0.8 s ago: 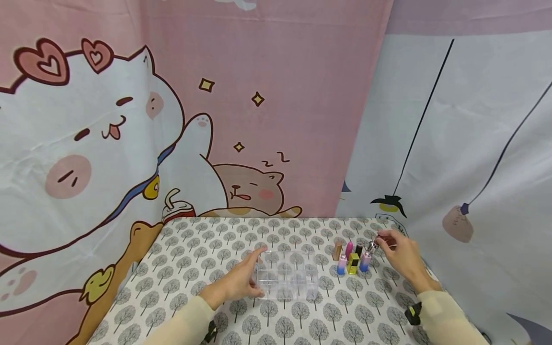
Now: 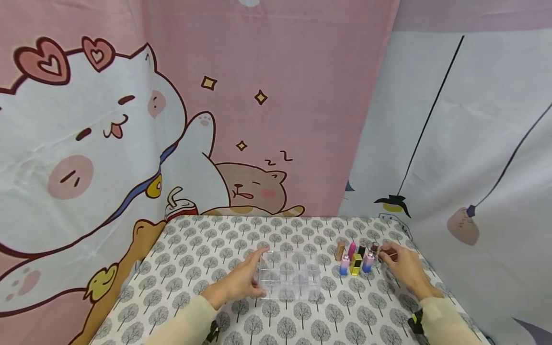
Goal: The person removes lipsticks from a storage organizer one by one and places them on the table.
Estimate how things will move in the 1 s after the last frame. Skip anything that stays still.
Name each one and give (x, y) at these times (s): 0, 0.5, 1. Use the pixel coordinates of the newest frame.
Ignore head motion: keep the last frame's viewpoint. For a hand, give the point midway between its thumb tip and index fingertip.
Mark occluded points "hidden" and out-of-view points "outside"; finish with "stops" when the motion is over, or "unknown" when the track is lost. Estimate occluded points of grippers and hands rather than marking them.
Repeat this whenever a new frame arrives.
right hand: (388, 253) (391, 243) (390, 238)

